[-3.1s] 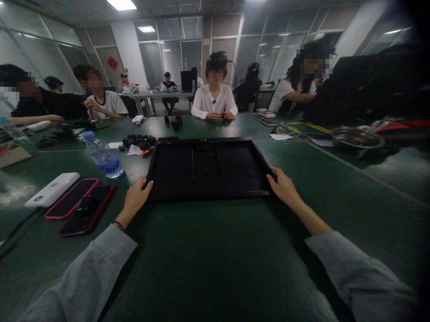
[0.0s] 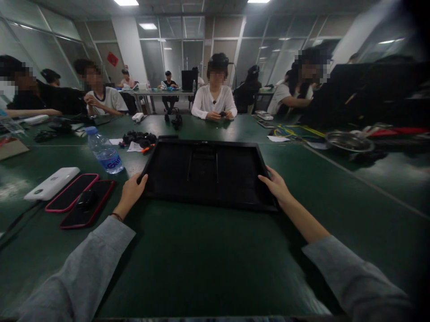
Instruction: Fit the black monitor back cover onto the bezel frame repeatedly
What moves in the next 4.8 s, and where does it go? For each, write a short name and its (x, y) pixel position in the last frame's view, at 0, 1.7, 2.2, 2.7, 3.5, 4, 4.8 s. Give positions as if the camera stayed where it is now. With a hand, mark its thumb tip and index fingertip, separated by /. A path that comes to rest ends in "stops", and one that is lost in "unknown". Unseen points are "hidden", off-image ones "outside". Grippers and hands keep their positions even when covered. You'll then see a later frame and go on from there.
black monitor back cover: (204, 174) (323, 165) stops
black monitor bezel frame: (204, 173) (328, 138) (233, 147) (211, 159) (209, 171) stops
left hand: (146, 176)/(144, 173) (148, 176)/(149, 175) (142, 169)/(134, 161) (151, 174)/(152, 173) (154, 180)/(153, 184) stops
right hand: (257, 175)/(262, 164) (337, 172)/(377, 156) (306, 168)/(338, 153) (269, 177)/(274, 168) (266, 180)/(266, 175) stops

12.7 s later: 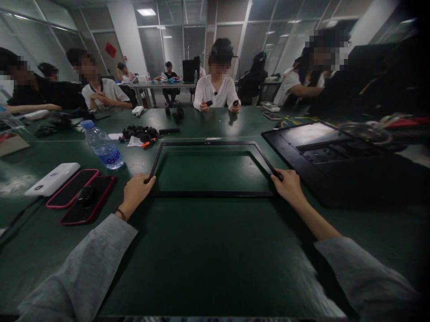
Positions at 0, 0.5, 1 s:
left hand: (154, 177)/(152, 179) (153, 177)/(151, 174) (168, 181)/(170, 175)

